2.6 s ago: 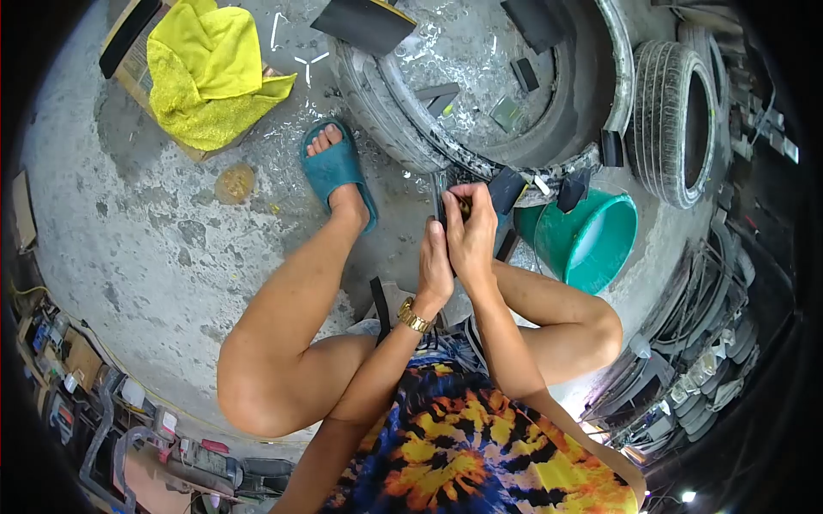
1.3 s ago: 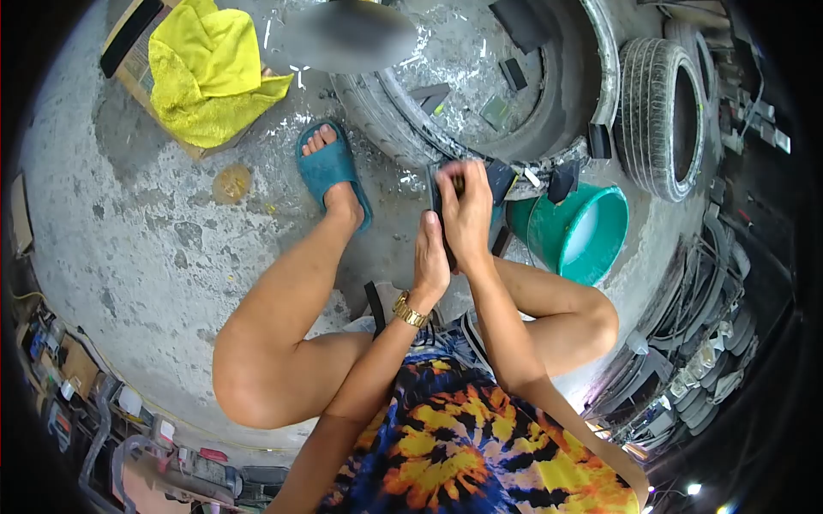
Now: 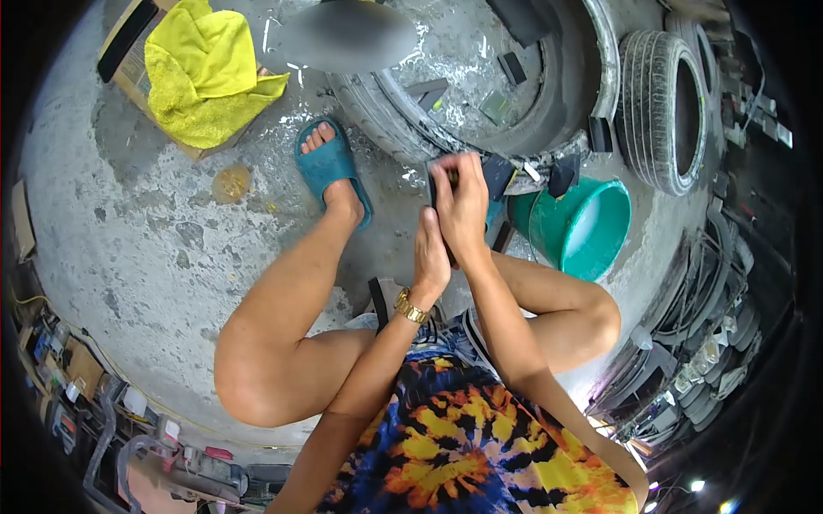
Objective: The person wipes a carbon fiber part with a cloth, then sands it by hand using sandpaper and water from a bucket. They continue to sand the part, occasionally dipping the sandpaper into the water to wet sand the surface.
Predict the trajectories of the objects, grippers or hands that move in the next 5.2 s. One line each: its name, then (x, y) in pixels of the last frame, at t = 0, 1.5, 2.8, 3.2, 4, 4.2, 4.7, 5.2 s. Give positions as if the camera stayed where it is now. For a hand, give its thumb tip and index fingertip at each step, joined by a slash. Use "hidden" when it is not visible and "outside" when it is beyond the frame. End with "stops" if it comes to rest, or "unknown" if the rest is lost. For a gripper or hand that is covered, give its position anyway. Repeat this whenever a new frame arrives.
long dark carbon fiber part: (435, 199) (457, 210) (468, 208) (464, 208) (460, 204) (463, 207) (447, 211) (432, 216)
small folded sandpaper piece: (451, 177) (476, 265) (488, 258) (484, 263) (477, 268) (481, 248) (536, 230) (464, 249)
left hand: (429, 211)/(448, 213) (436, 189)/(468, 206) (444, 190)/(478, 208) (446, 188)/(480, 205) (444, 187)/(474, 202) (441, 190)/(476, 206) (430, 190)/(461, 203) (417, 199)/(416, 186)
right hand: (439, 170)/(447, 169) (463, 260)/(470, 257) (478, 252)/(485, 248) (472, 258)/(480, 252) (465, 258)/(472, 252) (467, 247)/(477, 242) (516, 223)/(521, 216) (445, 246)/(454, 239)

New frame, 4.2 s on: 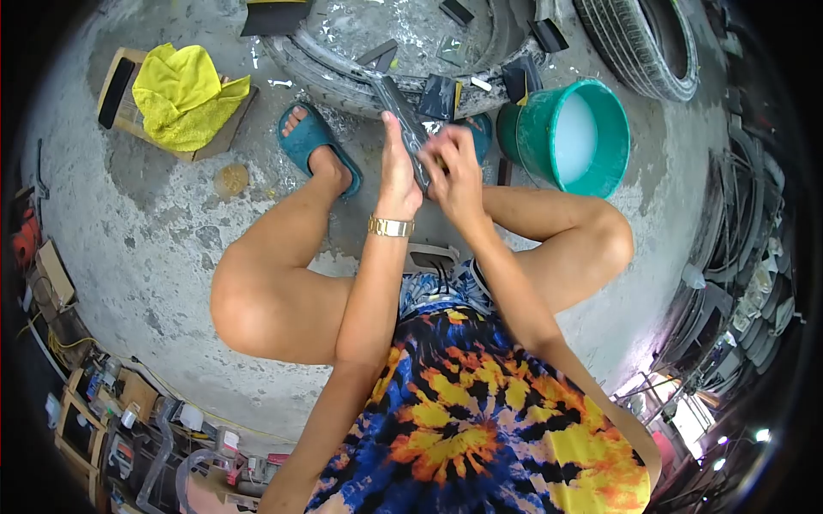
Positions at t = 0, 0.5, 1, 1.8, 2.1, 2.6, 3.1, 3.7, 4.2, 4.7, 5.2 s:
long dark carbon fiber part: (406, 126) (397, 136) (386, 146) stops
small folded sandpaper piece: (438, 161) (487, 126) (422, 166) (406, 173) (409, 184) (396, 141) (405, 124) (393, 137) (399, 133) (412, 169) (411, 175)
left hand: (377, 115)/(422, 123) (370, 119)/(411, 127) (360, 130)/(368, 126) (360, 132)/(376, 131) (361, 132)/(380, 133) (363, 136)/(384, 141) stops
right hand: (424, 164)/(430, 155) (461, 124)/(466, 117) (401, 167)/(408, 159) (390, 164)/(395, 156) (391, 183)/(394, 175) (383, 140)/(391, 133) (388, 127)/(396, 120) (378, 137)/(385, 130) (385, 135)/(393, 128) (395, 162)/(403, 158) (391, 165)/(401, 159)

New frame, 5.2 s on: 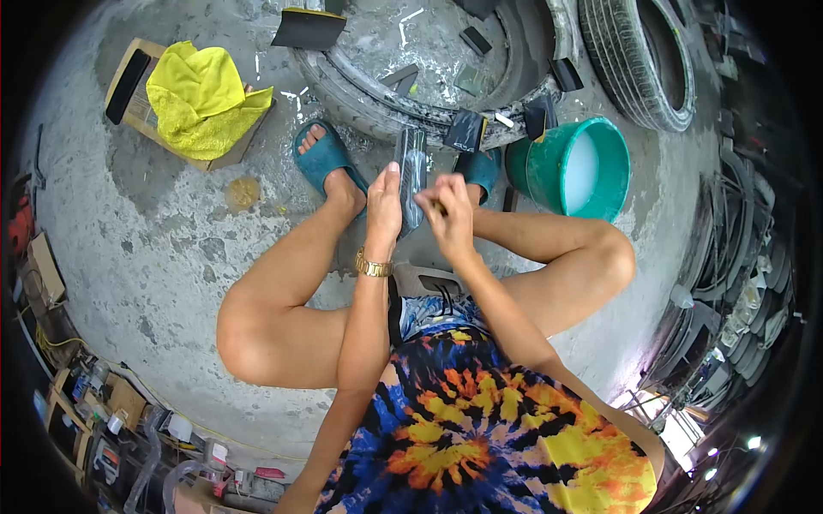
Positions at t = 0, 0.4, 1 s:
small folded sandpaper piece: (437, 206) (433, 178) (437, 157)
right hand: (418, 195)/(428, 190) (417, 174)/(427, 172) (419, 151)/(430, 150)

